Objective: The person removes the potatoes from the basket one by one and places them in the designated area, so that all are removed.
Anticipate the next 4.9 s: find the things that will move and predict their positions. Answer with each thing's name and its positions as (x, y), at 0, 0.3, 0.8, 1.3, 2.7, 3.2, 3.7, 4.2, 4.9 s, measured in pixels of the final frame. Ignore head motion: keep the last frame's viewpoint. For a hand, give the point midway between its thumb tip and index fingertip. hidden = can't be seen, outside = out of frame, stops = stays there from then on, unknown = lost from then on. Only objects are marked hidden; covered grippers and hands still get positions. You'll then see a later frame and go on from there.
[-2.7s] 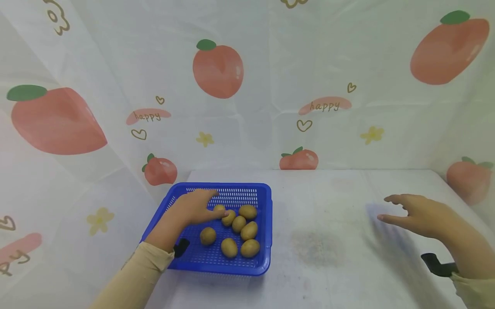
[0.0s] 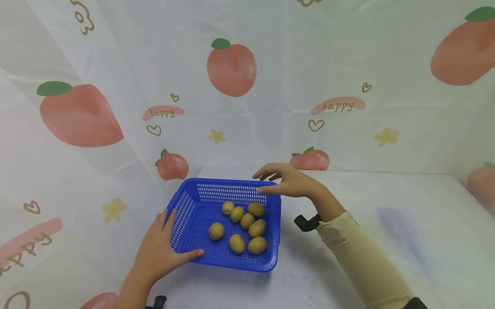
round yellow-brown potato: (217, 231) (217, 231) (217, 231) (217, 231) (217, 231) (215, 228) (208, 209) (243, 184) (301, 195)
right hand: (254, 186) (228, 187) (198, 210) (202, 226) (209, 236) (207, 232) (201, 212) (238, 184) (298, 196)

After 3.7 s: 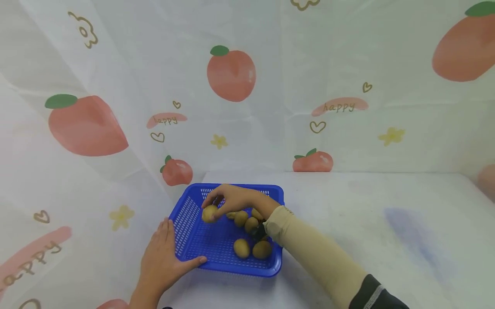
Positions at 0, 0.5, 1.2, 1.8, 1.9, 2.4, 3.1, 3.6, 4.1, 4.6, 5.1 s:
round yellow-brown potato: (210, 214) (245, 188) (303, 198) (313, 207) (313, 207) (315, 209) stops
right hand: (204, 216) (240, 187) (301, 198) (311, 208) (311, 208) (312, 209) (313, 213) (314, 213) (314, 214) (317, 209) (312, 205)

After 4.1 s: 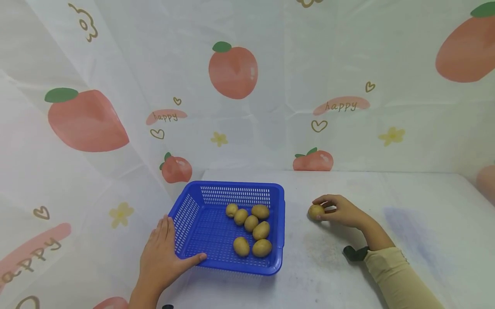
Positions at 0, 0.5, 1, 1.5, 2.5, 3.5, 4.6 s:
right hand: (314, 213) (317, 209) (312, 205) (293, 190) (223, 193) (218, 228) (228, 245)

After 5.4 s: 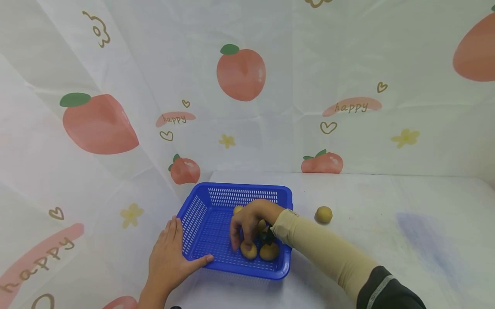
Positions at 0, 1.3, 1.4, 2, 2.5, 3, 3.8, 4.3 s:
oval yellow-brown potato: (248, 250) (245, 250) (242, 249) (233, 229) (254, 202) (295, 187) (343, 202) (347, 206)
right hand: (241, 253) (240, 251) (236, 250) (229, 231) (254, 203) (297, 189) (346, 202) (347, 206)

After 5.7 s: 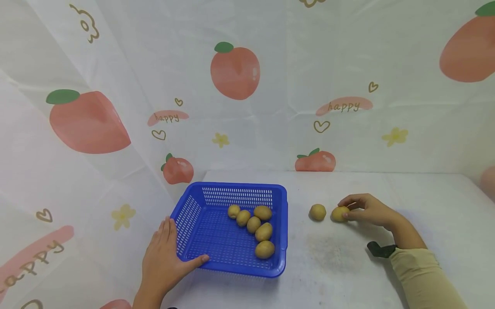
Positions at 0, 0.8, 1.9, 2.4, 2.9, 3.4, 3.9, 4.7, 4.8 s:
right hand: (341, 214) (340, 213) (342, 206) (323, 190) (288, 177) (252, 173) (226, 180) (222, 208) (223, 209)

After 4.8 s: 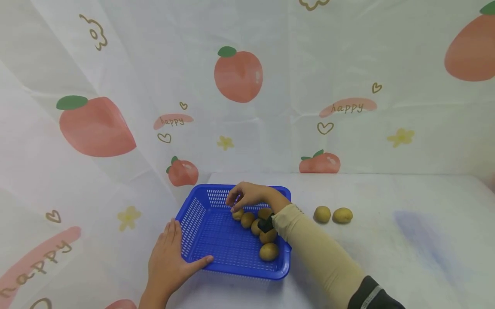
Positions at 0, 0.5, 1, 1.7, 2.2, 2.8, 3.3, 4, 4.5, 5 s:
small oval yellow potato: (247, 221) (247, 221) (247, 221) (247, 221) (247, 220) (247, 221) (237, 215) (234, 208) (251, 212) (281, 213)
right hand: (227, 211) (232, 218) (237, 223) (241, 225) (242, 226) (241, 225) (228, 219) (227, 213) (245, 217) (277, 218)

